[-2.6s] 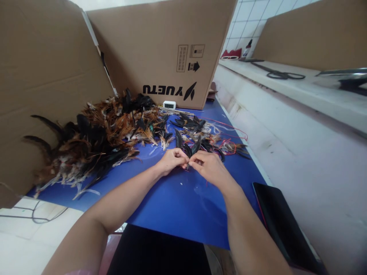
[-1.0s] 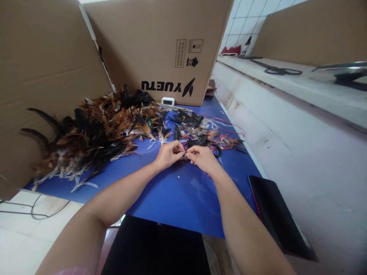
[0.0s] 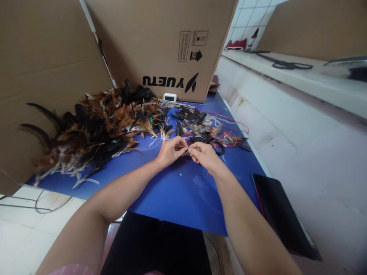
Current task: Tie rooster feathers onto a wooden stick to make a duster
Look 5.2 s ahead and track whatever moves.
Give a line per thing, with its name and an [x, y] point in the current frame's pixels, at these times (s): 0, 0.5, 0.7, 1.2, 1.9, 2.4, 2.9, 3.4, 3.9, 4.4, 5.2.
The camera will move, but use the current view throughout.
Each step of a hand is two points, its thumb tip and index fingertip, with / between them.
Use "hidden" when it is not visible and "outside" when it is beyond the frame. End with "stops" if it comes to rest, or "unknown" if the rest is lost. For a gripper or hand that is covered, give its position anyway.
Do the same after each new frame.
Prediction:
black rooster feather: [198, 139] [197, 138] [197, 138] [198, 137] [199, 133] [200, 136] [200, 137] [200, 136] [200, 136] [201, 136] [201, 130]
right hand: [190, 151]/[189, 152] [190, 151]/[190, 151] [190, 150]/[190, 150] [189, 151]/[189, 151] [189, 151]/[189, 151] [189, 150]/[187, 147] [189, 148]/[184, 147] [190, 149]/[188, 148] [192, 148]/[191, 148] [196, 146]/[195, 147] [197, 142]/[196, 143]

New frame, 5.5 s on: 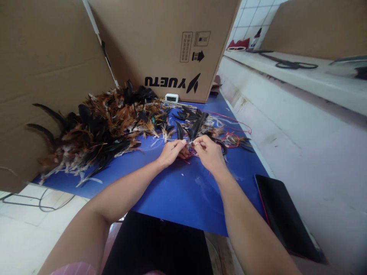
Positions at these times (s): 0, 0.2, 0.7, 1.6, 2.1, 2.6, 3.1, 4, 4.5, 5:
black rooster feather: [197, 127] [194, 123] [189, 117] [171, 111] [175, 118] [177, 121] [170, 117] [121, 117] [94, 129] [37, 126]
red string: [188, 154] [188, 156] [188, 156] [200, 151] [203, 150] [195, 152] [195, 150] [203, 149] stops
left hand: [187, 141]/[188, 149] [191, 145]/[189, 150] [187, 142]/[185, 145] [178, 134]/[175, 137] [179, 138]/[177, 143] [178, 140]/[176, 145] [171, 137]/[170, 141] [124, 143]/[123, 146] [99, 151]/[99, 153] [44, 151]/[47, 152]
right hand: [196, 144]/[194, 145] [192, 145]/[190, 146] [188, 149]/[186, 142] [204, 136]/[199, 138] [213, 133]/[207, 133] [203, 138]/[199, 139] [207, 139]/[205, 142] [216, 135]/[217, 135] [226, 135]/[227, 135] [232, 138]/[234, 136]

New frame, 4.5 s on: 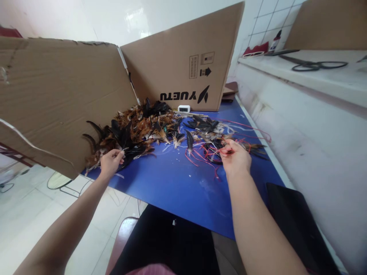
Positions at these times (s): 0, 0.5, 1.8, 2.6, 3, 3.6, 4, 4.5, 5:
black rooster feather: [122, 137] [89, 135] hidden hidden hidden hidden hidden hidden hidden
red string: [207, 154] [207, 155] [198, 159] [193, 155] [200, 155] stops
left hand: [124, 153]/[124, 154] [92, 151]/[92, 153] [140, 175]/[143, 170] [141, 174]/[146, 168] stops
right hand: [228, 141]/[229, 141] [236, 144]/[236, 142] [224, 142]/[227, 138] [199, 158]/[198, 161] [208, 147]/[207, 149] [207, 151]/[206, 149] [205, 153]/[203, 150] [208, 151]/[207, 147] [209, 149]/[210, 145]

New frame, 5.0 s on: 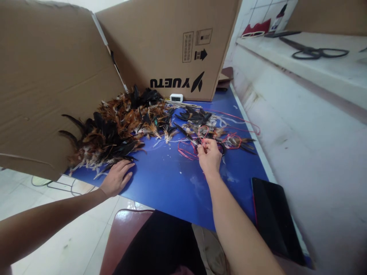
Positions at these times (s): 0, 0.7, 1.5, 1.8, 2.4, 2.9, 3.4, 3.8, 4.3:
red string: [191, 150] [192, 150] [193, 154] [193, 154] [189, 150] [186, 149] [179, 144] [186, 150] [186, 150]
broad dark brown feather: hidden hidden hidden [201, 112] [197, 106] [195, 101] [196, 116] [209, 119] [212, 127]
left hand: [131, 174]/[135, 165] [130, 174]/[135, 166] [188, 151]/[193, 142] [188, 153]/[193, 147] [186, 149]/[189, 149] [183, 145]/[187, 145] [171, 134]/[173, 132] [168, 133]/[169, 131] [167, 133]/[165, 128]
right hand: [200, 146]/[202, 141] [202, 145]/[204, 140] [208, 130]/[206, 129] [204, 117]/[207, 114] [203, 116]/[205, 117] [193, 111]/[200, 113] [193, 126]/[196, 124] [204, 129]/[207, 131] [205, 138]/[211, 134]

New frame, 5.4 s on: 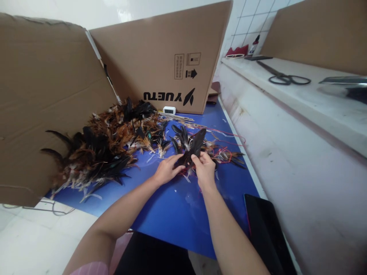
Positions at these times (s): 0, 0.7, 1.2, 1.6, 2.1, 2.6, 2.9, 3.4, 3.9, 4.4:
red string: [186, 171] [186, 171] [186, 171] [186, 171] [186, 171] [186, 171] [186, 171] [175, 166] [178, 170] [180, 171]
broad dark brown feather: [195, 145] [205, 146] [206, 145] [199, 145] [172, 126] [160, 124] [156, 122] [153, 122] [157, 122] [163, 124]
left hand: [183, 167]/[184, 155] [173, 156]/[175, 154] [184, 167]/[186, 170] [182, 165]/[182, 170] [166, 151]/[167, 154] [158, 148]/[158, 150] [154, 145]/[156, 149] [153, 144]/[155, 147] [155, 145]/[157, 149] [158, 147]/[160, 150]
right hand: [193, 155]/[194, 154] [199, 154]/[201, 154] [197, 153]/[199, 154] [195, 152]/[194, 154] [194, 156]/[194, 154] [193, 159]/[191, 158] [179, 163]/[179, 159] [182, 167]/[179, 167] [190, 163]/[183, 161] [193, 151]/[191, 149]

